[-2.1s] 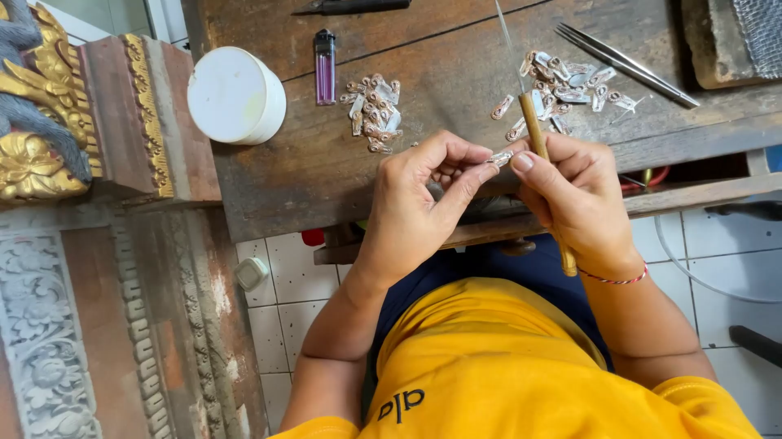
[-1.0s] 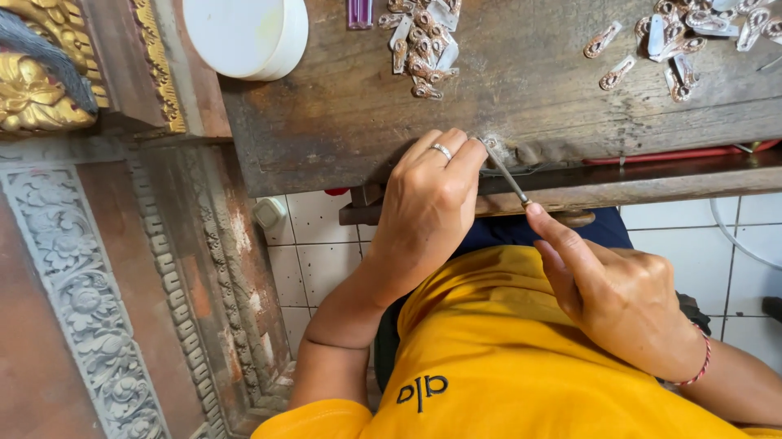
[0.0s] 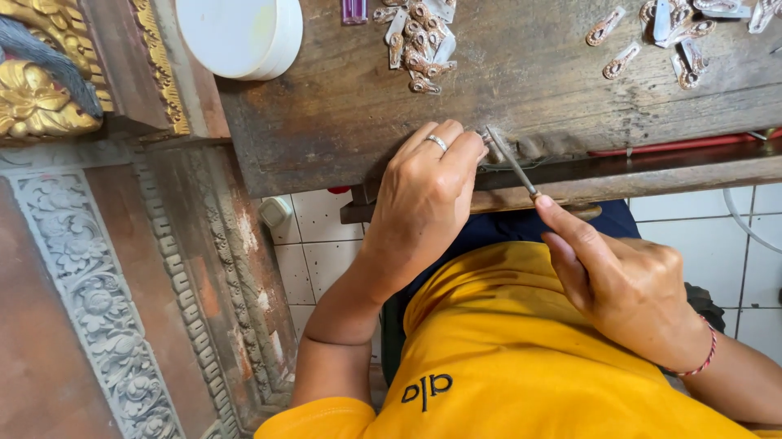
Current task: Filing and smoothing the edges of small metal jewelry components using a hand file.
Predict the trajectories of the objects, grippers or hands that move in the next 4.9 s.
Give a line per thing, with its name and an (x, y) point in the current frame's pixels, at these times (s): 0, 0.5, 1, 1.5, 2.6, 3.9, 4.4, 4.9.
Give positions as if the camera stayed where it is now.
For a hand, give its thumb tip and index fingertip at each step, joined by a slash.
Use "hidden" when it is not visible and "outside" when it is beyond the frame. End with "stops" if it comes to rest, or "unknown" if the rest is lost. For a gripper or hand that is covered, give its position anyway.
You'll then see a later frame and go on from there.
hand file with wooden handle: (536, 198) (515, 178) (524, 178) (534, 159) outside (531, 172) (549, 176) (549, 174)
small metal jewelry piece: (605, 26) (605, 26) (605, 26) (605, 26) (605, 26) (487, 159) (484, 154) (486, 153)
left hand: (468, 139)/(461, 174) (471, 135)/(464, 170) (473, 135)/(463, 171) (478, 139)/(466, 167) (557, 51)/(553, 21) (470, 157)/(478, 158) (475, 155)/(480, 162) (471, 154)/(474, 172)
right hand: (557, 237)/(545, 203) (533, 216)/(521, 186) (542, 220)/(531, 186) (548, 208)/(545, 163) outside (549, 205)/(536, 179) (565, 218)/(564, 180) (569, 211)/(559, 182)

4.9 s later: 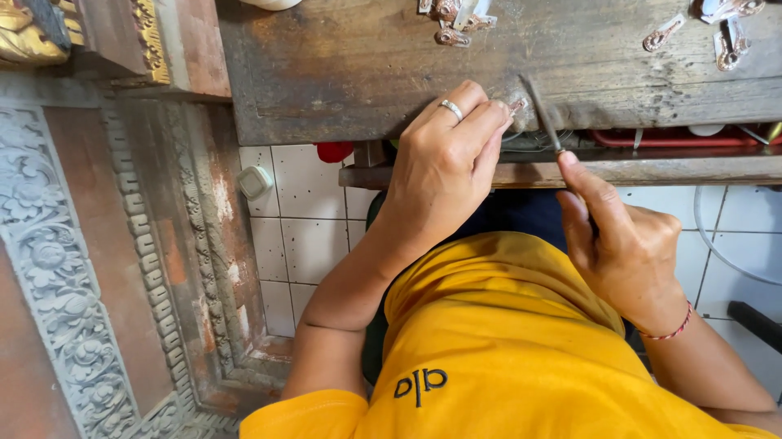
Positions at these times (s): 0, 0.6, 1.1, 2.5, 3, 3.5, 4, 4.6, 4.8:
hand file with wooden handle: (561, 152) (537, 153) (532, 145) (530, 151) (526, 146) (547, 169) (536, 169) (547, 171) (536, 174)
small metal jewelry piece: (514, 109) (518, 101) (519, 99) (527, 97) (529, 95) (523, 101) (528, 92) stops
left hand: (495, 111)/(497, 131) (488, 116)/(496, 134) (483, 114)/(489, 138) (492, 113)/(481, 139) (494, 109)/(486, 136) stops
right hand: (575, 193)/(570, 160) (555, 189)/(541, 161) (549, 184)/(535, 154) (545, 192)/(533, 159) (542, 191)/(529, 155) (555, 211)/(557, 175) (550, 210)/(543, 177) (556, 217)/(558, 178) (558, 218)/(543, 183)

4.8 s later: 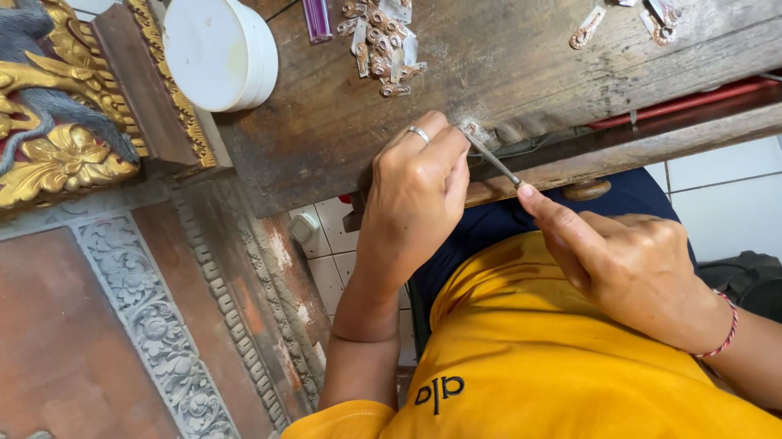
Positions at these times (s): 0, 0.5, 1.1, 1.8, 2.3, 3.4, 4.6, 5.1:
hand file with wooden handle: (519, 184) (521, 183) (514, 173) (500, 155) (535, 186) (529, 172) (518, 177) (526, 187)
right hand: (555, 221)/(525, 192) (551, 225)/(529, 190) (545, 224)/(528, 179) (528, 206)/(510, 161) (569, 227)/(546, 193) (557, 212)/(541, 177) (551, 217)/(525, 182) (563, 228)/(530, 191)

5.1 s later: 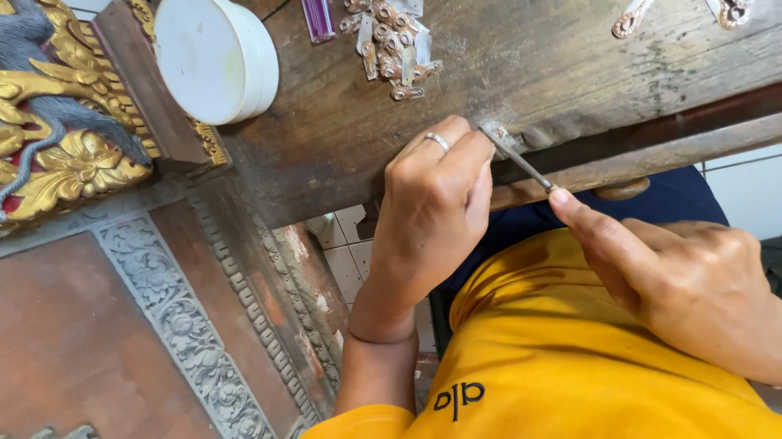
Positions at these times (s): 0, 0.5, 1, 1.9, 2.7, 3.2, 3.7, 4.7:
hand file with wooden handle: (552, 190) (557, 164) (579, 158) (531, 170) (534, 169) (521, 142) (524, 162) (528, 144)
right hand: (595, 235)/(558, 196) (584, 211)/(572, 167) (600, 205)/(591, 166) (580, 219)/(540, 178) (567, 206)/(540, 177) (571, 192)/(530, 152) (574, 218)/(535, 172) (564, 193)/(538, 153)

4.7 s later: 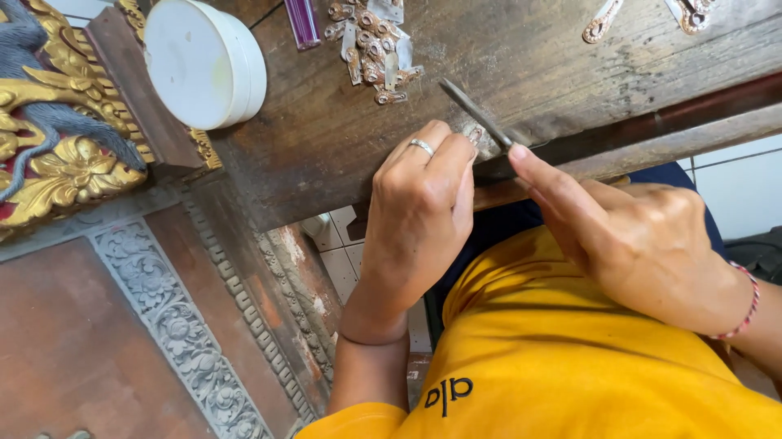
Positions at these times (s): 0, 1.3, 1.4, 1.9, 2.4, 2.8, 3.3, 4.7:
hand file with wooden handle: (511, 148) (514, 169) (525, 191) outside outside outside outside outside
small metal jewelry piece: (472, 135) (470, 140) (473, 136) (465, 57) (449, 84) (391, 78) hidden hidden
left hand: (459, 151)/(457, 182) (452, 156)/(456, 184) (454, 154)/(456, 183) (454, 75)/(448, 81) (447, 87)/(440, 93) (389, 94)/(377, 104) (309, 62)/(269, 19) (324, 107)/(347, 80)
right hand: (546, 194)/(520, 156) (559, 227)/(523, 180) (597, 250)/(536, 202) (748, 22)/outside (767, 13)/outside outside outside outside

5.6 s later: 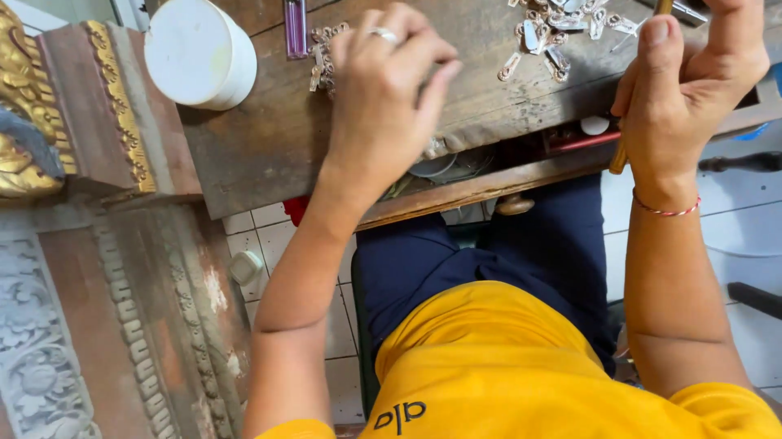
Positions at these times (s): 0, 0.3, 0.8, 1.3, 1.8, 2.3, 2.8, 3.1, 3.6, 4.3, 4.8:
hand file with wooden handle: (661, 15) outside (635, 7) (571, 107) (474, 135) (464, 167) (468, 167) (471, 190) (471, 186) (443, 163) (435, 163)
small metal jewelry piece: (508, 66) (514, 62) (400, 174) (411, 192) (449, 186) (399, 140) (406, 139) (409, 136) (402, 134) (412, 128) (409, 127)
left hand: (451, 66)/(444, 63) (509, 69)/(499, 69) (396, 181)/(400, 182) (408, 198)/(405, 201) (436, 196)/(433, 189) (397, 143)/(398, 155) (396, 144)/(397, 161) (397, 148)/(394, 167) (391, 139)/(392, 158) (394, 144)/(387, 155) (390, 140)/(383, 154)
right hand: (666, 14)/outside (659, 33)/outside (622, 56)/(643, 7) (552, 168)/(582, 108) (465, 178)/(471, 189) (480, 201)/(474, 170) (486, 202)/(476, 172) (489, 219)/(477, 193) (494, 211)/(478, 186) (465, 197)/(446, 169) (460, 193)/(442, 168)

